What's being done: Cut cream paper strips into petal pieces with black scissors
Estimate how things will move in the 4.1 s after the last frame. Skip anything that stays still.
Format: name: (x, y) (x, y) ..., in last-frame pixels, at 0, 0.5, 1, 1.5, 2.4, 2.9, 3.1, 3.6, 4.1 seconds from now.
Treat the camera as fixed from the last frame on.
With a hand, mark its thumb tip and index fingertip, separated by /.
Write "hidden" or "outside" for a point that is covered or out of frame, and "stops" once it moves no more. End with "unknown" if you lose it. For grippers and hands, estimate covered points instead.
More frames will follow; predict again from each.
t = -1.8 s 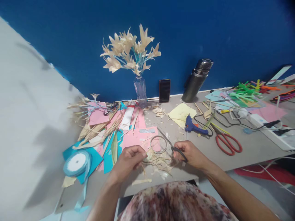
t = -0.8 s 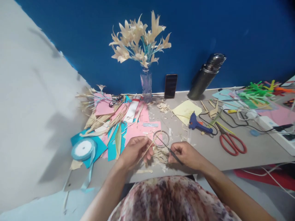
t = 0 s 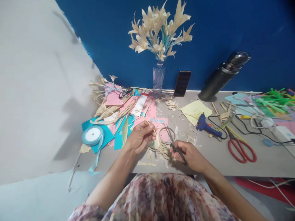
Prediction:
black scissors: (175, 147) (169, 147) (177, 135) (188, 123) (166, 134) (165, 142) (165, 143) (164, 144) (164, 146)
cream paper strip: (154, 131) (147, 125) (147, 130) (157, 138) (163, 146) (163, 147) (164, 149) (163, 152) (162, 152)
left hand: (157, 127)/(153, 129) (153, 121)/(148, 127) (156, 127)/(152, 130) (161, 139)/(159, 136) (160, 125)/(157, 129) (163, 130)/(158, 134) (163, 130)/(158, 134) (161, 130)/(155, 134) (161, 131)/(155, 135)
right hand: (170, 155)/(172, 155) (164, 154)/(169, 154) (173, 139)/(169, 140) (176, 130)/(177, 127) (159, 141)/(164, 143) (160, 152)/(168, 155) (159, 153)/(167, 156) stops

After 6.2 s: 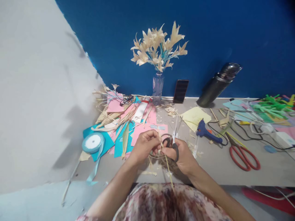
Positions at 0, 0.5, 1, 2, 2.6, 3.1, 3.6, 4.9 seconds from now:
black scissors: (173, 141) (170, 133) (170, 132) (180, 127) (181, 126) (182, 127) (175, 130) (171, 131)
cream paper strip: (166, 159) (166, 146) (167, 142) (159, 139) (152, 164) (148, 156) (151, 161) (156, 155)
left hand: (163, 139)/(159, 142) (160, 126)/(158, 130) (161, 123)/(158, 128) (165, 132)/(164, 136) (167, 146)/(166, 149) (164, 135)/(161, 138) (165, 136)/(166, 138) (166, 134)/(164, 138)
right hand: (161, 150)/(164, 148) (162, 142)/(164, 142) (163, 138)/(165, 139) (167, 132)/(169, 129) (179, 126)/(179, 125) (169, 135)/(172, 134) (167, 135)/(168, 131) (175, 135)/(170, 132)

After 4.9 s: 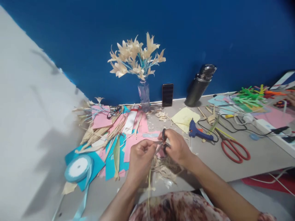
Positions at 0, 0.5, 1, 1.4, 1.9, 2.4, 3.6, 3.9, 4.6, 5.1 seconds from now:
black scissors: (164, 141) (186, 127) (179, 132) (181, 131) (174, 140) (182, 131) (179, 140) (183, 138) (189, 136) (186, 137)
cream paper strip: (150, 172) (161, 137) (161, 139) (164, 141) (164, 142) (155, 142) (168, 151) (169, 152) stops
left hand: (158, 146)/(157, 151) (171, 136)/(168, 134) (172, 139)/(172, 142) (168, 140)/(165, 140) (171, 144)/(167, 149) (164, 142)/(164, 147) (169, 152)/(170, 158) (169, 156)/(175, 158) (167, 152)/(167, 152) (172, 152)/(176, 160)
right hand: (168, 145)/(163, 142) (175, 134)/(176, 132) (173, 142)/(173, 142) (168, 142)/(173, 137) (172, 144)/(173, 142) (171, 137)/(172, 135) (169, 149)/(172, 144) (172, 148)/(174, 144) (176, 141)/(179, 140) (173, 143)/(176, 140)

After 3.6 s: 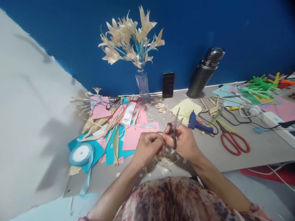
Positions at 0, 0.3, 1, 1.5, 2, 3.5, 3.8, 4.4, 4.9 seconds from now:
black scissors: (174, 130) (178, 129) (184, 127) (181, 128) (186, 124) (174, 125) (184, 125) (172, 131) (169, 133)
cream paper strip: (162, 141) (163, 142) (164, 142) (165, 142) (167, 141) (156, 158) (150, 149) (150, 135) (150, 136)
left hand: (163, 142)/(164, 147) (163, 146)/(169, 148) (161, 142)/(161, 142) (165, 142)/(169, 149) (166, 143)/(167, 148) (164, 142)/(162, 145) (167, 146)/(164, 144) (155, 136)/(152, 137) (154, 137)/(152, 138)
right hand: (163, 139)/(166, 135) (166, 139)/(169, 135) (171, 132)/(174, 130) (168, 133)/(171, 130) (172, 128)/(176, 127) (162, 136)/(166, 132) (169, 127)/(173, 127) (158, 138)/(163, 136) (156, 138)/(161, 137)

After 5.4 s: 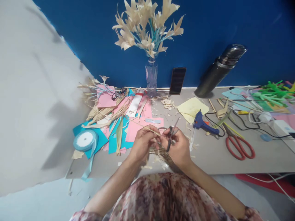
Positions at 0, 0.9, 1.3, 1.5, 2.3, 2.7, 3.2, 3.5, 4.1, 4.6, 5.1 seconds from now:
black scissors: (171, 135) (167, 144) (164, 142) (163, 142) (165, 140) stops
cream paper strip: (153, 131) (149, 129) (148, 130) (147, 130) (147, 131) (146, 131) (141, 128) (141, 128) (142, 129) (141, 127) (145, 130)
left hand: (159, 135)/(159, 134) (152, 128)/(149, 133) (152, 128)/(149, 133) (152, 128)/(149, 131) (150, 131)/(148, 133) (150, 133)/(149, 136) (152, 133)/(152, 136) (153, 134)/(153, 138) (153, 135)/(154, 139) (146, 128)/(145, 130) (148, 131)/(146, 136)
right hand: (162, 136)/(164, 135) (162, 151)/(167, 149) (162, 151)/(170, 149) (161, 150)/(172, 150) (164, 145)/(172, 148) (172, 144)/(173, 145) (173, 142)/(174, 143) (174, 142)/(174, 144) (174, 143)/(175, 145) (175, 144)/(176, 145) (171, 144)/(174, 145)

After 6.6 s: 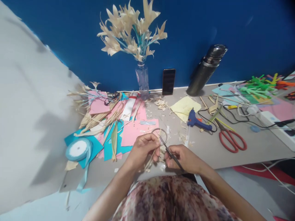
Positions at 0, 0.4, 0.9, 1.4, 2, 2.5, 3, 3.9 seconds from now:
black scissors: (170, 153) (168, 152) (168, 145) (163, 150) (164, 153) (164, 154) (173, 142) (164, 147)
cream paper strip: (150, 158) (143, 158) (141, 150) (142, 154) (145, 148) (149, 142) hidden hidden
left hand: (162, 142)/(158, 145) (157, 141)/(153, 146) (143, 134)/(146, 141) (151, 141)/(148, 145) (149, 143)/(146, 148) (153, 144)/(156, 137) (161, 147)/(163, 157) (169, 144)/(174, 142)
right hand: (165, 165)/(167, 162) (163, 163)/(169, 163) (162, 155)/(169, 158) (156, 162)/(165, 162) (156, 164)/(168, 165) (161, 167)/(169, 168) (172, 145)/(177, 160) (169, 155)/(166, 151)

